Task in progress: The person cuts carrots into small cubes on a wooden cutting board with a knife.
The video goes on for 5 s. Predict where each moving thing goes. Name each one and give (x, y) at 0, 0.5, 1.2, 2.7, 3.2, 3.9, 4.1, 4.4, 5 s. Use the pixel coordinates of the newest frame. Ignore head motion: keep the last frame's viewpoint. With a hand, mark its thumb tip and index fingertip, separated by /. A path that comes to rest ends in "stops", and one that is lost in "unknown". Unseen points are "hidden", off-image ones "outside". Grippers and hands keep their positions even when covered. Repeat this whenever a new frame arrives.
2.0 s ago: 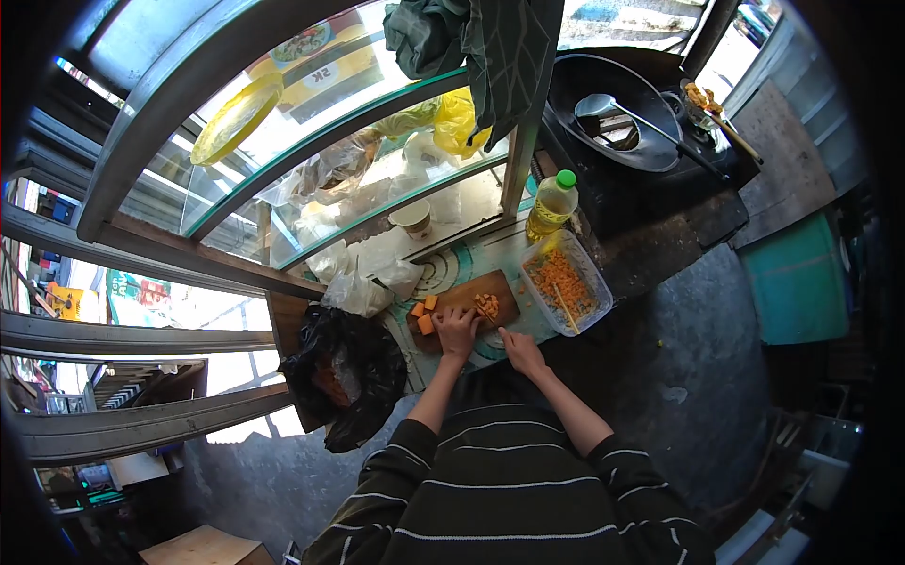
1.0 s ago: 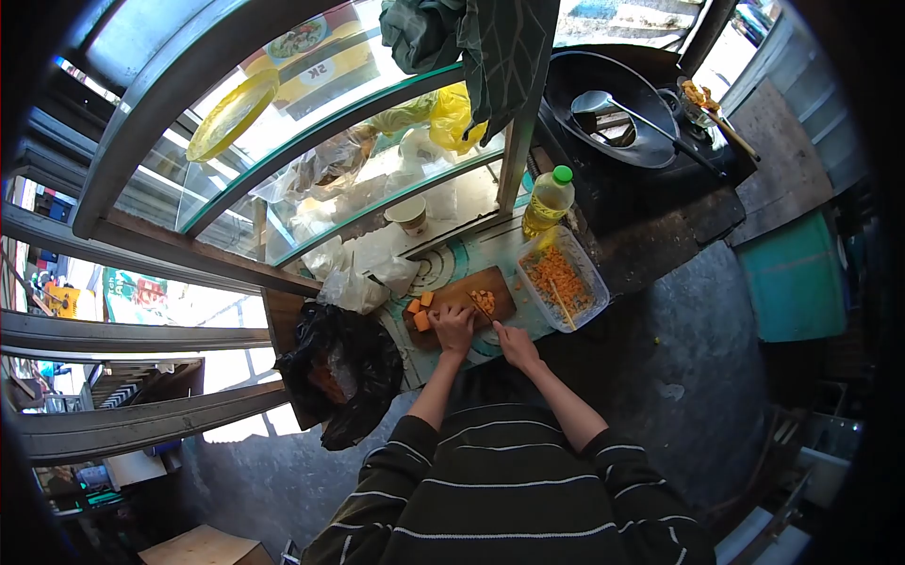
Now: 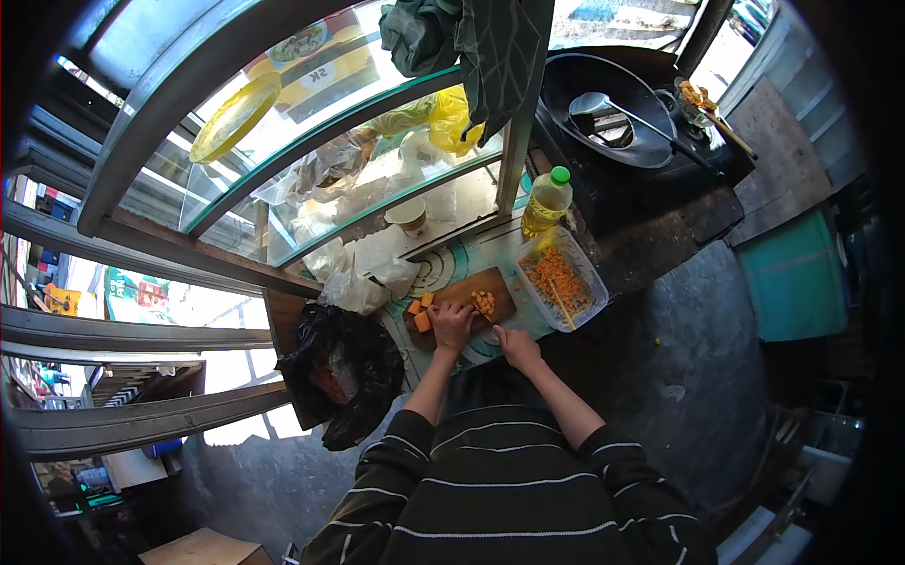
kitchen knife: (486, 319) (483, 315) (485, 319) (484, 317) (488, 302) (503, 311) (504, 316) (515, 321) (513, 333)
left hand: (475, 313)/(471, 309) (474, 313)/(469, 311) (473, 315)/(471, 313) (471, 308)/(466, 307) (490, 304)/(483, 292) (502, 303)/(489, 286) (484, 291)/(475, 284) (485, 295)/(473, 282) (477, 291)/(464, 278)
right hand: (497, 325)/(506, 342) (495, 322)/(502, 340) (496, 326)/(505, 341) (494, 325)/(502, 343) (502, 319)/(512, 323) (511, 323)/(520, 328) (516, 330)/(525, 334) (523, 324)/(518, 334) (521, 332)/(508, 345)

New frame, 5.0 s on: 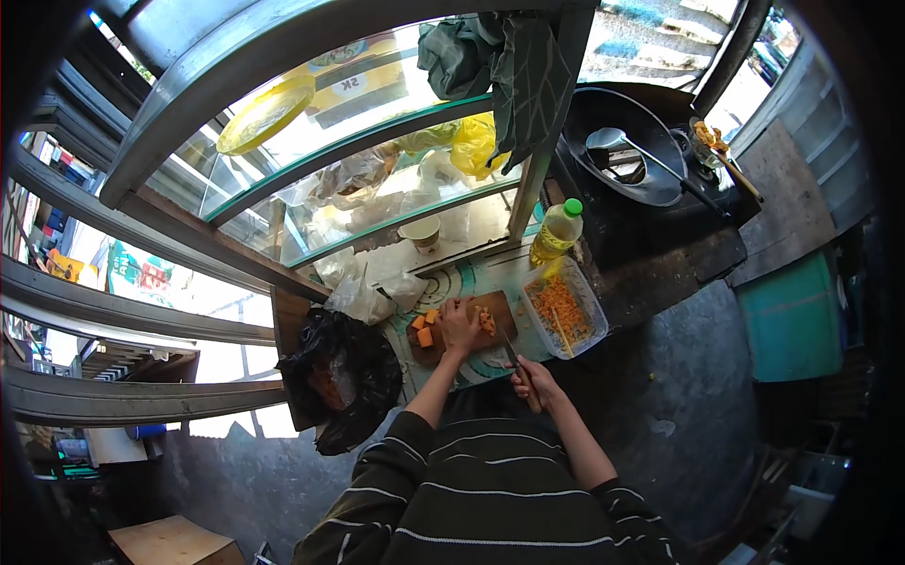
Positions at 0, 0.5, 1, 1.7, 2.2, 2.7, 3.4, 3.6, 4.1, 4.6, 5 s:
kitchen knife: (513, 356) (471, 348) (479, 333) (496, 338) (486, 342) (479, 346) (477, 345) (480, 346) (497, 347) stops
carrot chunk: (431, 315) (431, 317) (431, 314) (449, 321) (462, 326) (465, 329) (463, 327) (464, 327) (468, 329) stops
left hand: (482, 312)/(470, 298) (425, 313)/(422, 312) (434, 317)/(425, 303) (449, 317)/(446, 306) (464, 333)/(458, 319) (466, 338)/(459, 324) (467, 337)/(459, 323) (468, 342)/(459, 320) (467, 337)/(466, 328) (465, 341)/(463, 329) (469, 335)/(468, 320)
right hand: (521, 355)/(507, 367) (480, 362)/(484, 366) (488, 349)/(486, 361) (505, 353)/(503, 365) (497, 354)/(494, 370) (491, 361)/(490, 369) (485, 353)/(490, 363) (495, 359)/(495, 371) (508, 360)/(508, 377) (504, 361)/(504, 374) (503, 360)/(503, 371)

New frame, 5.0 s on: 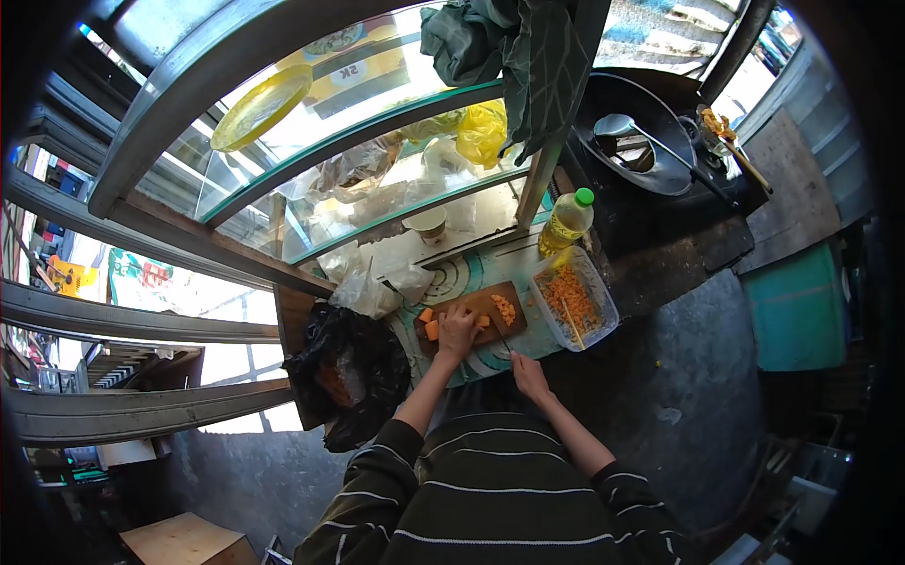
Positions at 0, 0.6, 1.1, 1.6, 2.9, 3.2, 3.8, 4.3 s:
kitchen knife: (502, 339) (499, 341) (499, 343) (494, 337) (495, 338) (491, 329) (493, 336) (485, 322)
right hand: (513, 353)/(513, 363) (508, 349)/(509, 358) (508, 353)/(512, 363) (503, 347)/(508, 357) (504, 350)/(509, 361) (500, 339)/(505, 350) (501, 346)/(505, 357) (496, 334)/(501, 344)

